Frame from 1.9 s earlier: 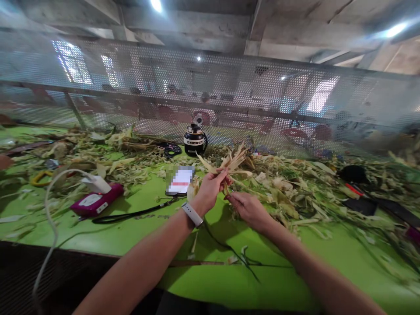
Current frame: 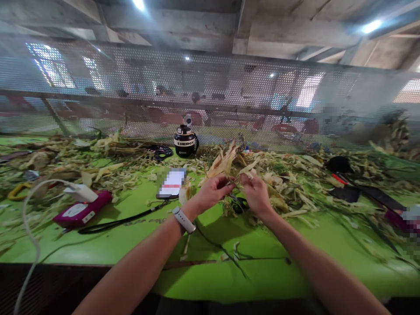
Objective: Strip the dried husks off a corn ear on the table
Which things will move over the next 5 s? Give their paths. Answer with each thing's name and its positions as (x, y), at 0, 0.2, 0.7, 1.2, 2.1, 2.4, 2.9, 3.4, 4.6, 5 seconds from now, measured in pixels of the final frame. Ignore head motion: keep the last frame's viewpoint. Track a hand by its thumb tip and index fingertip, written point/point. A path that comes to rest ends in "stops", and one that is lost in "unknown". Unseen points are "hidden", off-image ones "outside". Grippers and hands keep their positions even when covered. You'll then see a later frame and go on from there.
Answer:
twisted corn husk strips: (237, 179) (233, 179) (230, 183) (237, 181) (226, 183) (226, 184) (227, 183) (228, 182) (221, 172) (228, 175)
left hand: (239, 188)/(237, 182) (233, 182)/(231, 183) (232, 187)/(229, 185) (237, 189)/(235, 184) (228, 187)/(226, 180) (229, 188)/(226, 182) (229, 184)/(226, 182) (232, 180)/(225, 185) (222, 173)/(219, 175) (228, 178)/(224, 182)
right hand: (243, 175)/(241, 183) (236, 176)/(237, 185) (233, 182)/(233, 184) (240, 178)/(238, 182) (238, 192)/(228, 189) (234, 192)/(228, 191) (235, 190)/(227, 190) (235, 188)/(226, 185) (252, 175)/(256, 160) (237, 184)/(231, 179)

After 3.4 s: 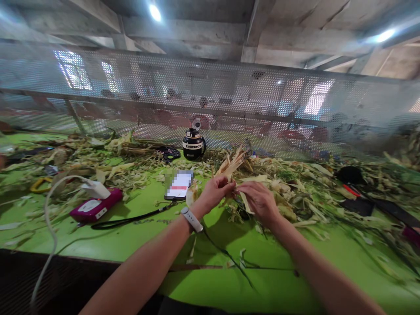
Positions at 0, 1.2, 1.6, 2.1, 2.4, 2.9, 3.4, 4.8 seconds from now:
twisted corn husk strips: (235, 187) (229, 177) (235, 180) (240, 181) (241, 182) (240, 186) (240, 182) (251, 203)
left hand: (239, 185)/(232, 190) (230, 178)/(226, 179) (236, 183)/(231, 187) (240, 186)/(236, 190) (240, 186)/(235, 191) (243, 192)/(236, 198) (241, 188)/(238, 193) (253, 219)/(255, 222)
right hand: (242, 193)/(233, 190) (261, 181)/(265, 166) (245, 189)/(239, 184) (246, 184)/(246, 191) (247, 184)/(247, 191) (243, 185)/(245, 194) (244, 186)/(243, 180) (247, 183)/(246, 186)

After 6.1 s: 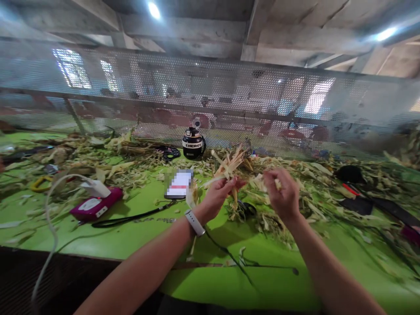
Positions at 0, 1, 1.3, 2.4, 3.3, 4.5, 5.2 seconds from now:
twisted corn husk strips: (233, 182) (226, 187) (239, 184) (243, 199) (245, 195) (235, 187) (233, 188)
left hand: (238, 180)/(241, 181) (227, 170)/(230, 173) (244, 184)/(236, 194) (253, 204)/(244, 216) (249, 196)/(248, 207) (235, 180)/(236, 183) (235, 183)/(236, 181)
right hand: (263, 175)/(263, 181) (235, 194)/(238, 207) (244, 182)/(247, 198) (239, 189)/(236, 191) (245, 183)/(243, 190) (246, 179)/(245, 193) (233, 199)/(240, 207)

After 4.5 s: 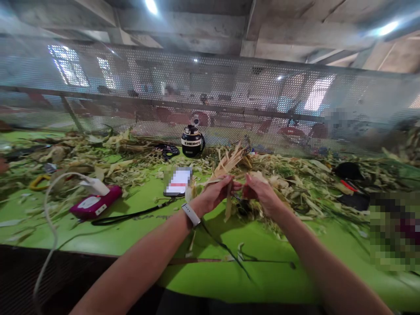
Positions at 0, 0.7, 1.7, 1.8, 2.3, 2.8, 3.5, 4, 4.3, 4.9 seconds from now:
twisted corn husk strips: (234, 185) (231, 185) (234, 181) (236, 182) (243, 180) (242, 180) (241, 192) (237, 187) (243, 184) (244, 184)
left hand: (234, 177)/(235, 180) (234, 180)/(235, 178) (232, 174)/(230, 183) (236, 178)/(235, 185) (242, 183)/(240, 191) (238, 183)/(238, 188) (247, 203)/(234, 211) (241, 184)/(239, 193) (243, 190)/(242, 194) (245, 190)/(243, 195)
right hand: (244, 176)/(244, 190) (232, 196)/(238, 204) (247, 179)/(241, 189) (267, 170)/(246, 182) (250, 175)/(247, 180) (255, 171)/(253, 175) (241, 182)/(238, 185) (250, 173)/(241, 181) (247, 177)/(244, 184) (248, 175)/(246, 183)

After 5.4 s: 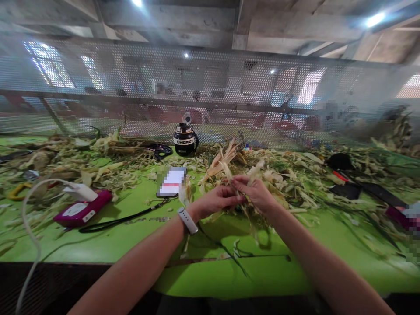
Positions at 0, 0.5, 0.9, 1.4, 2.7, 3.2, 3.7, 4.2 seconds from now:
twisted corn husk strips: (237, 188) (241, 184) (224, 175) (219, 173) (224, 180) (233, 177) (232, 181) (227, 182)
left hand: (246, 200)/(240, 207) (238, 186)/(238, 190) (222, 169)/(225, 167) (219, 167)/(218, 166) (224, 175)/(222, 176) (234, 185)/(233, 186) (231, 182)/(230, 179) (228, 180)/(225, 178)
right hand: (231, 183)/(229, 184) (246, 164)/(245, 184) (246, 168)/(238, 180) (223, 188)/(227, 197) (230, 181)/(231, 187) (236, 176)/(238, 182) (232, 180)/(235, 187) (232, 191)/(228, 184)

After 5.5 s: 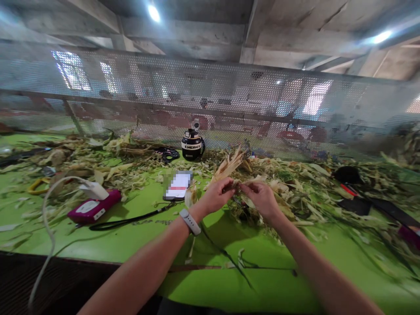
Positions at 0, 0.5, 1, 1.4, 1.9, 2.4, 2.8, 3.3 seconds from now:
left hand: (238, 192)/(237, 192) (238, 195)/(236, 188) (240, 192)/(239, 185) (231, 181)/(228, 181) (235, 185)/(232, 183) (237, 187)/(235, 183) (237, 188)/(234, 185) (239, 190)/(235, 188)
right hand: (240, 186)/(240, 192) (239, 187)/(239, 196) (238, 188)/(241, 194) (244, 186)/(243, 184) (239, 189)/(238, 191) (239, 185)/(242, 188) stops

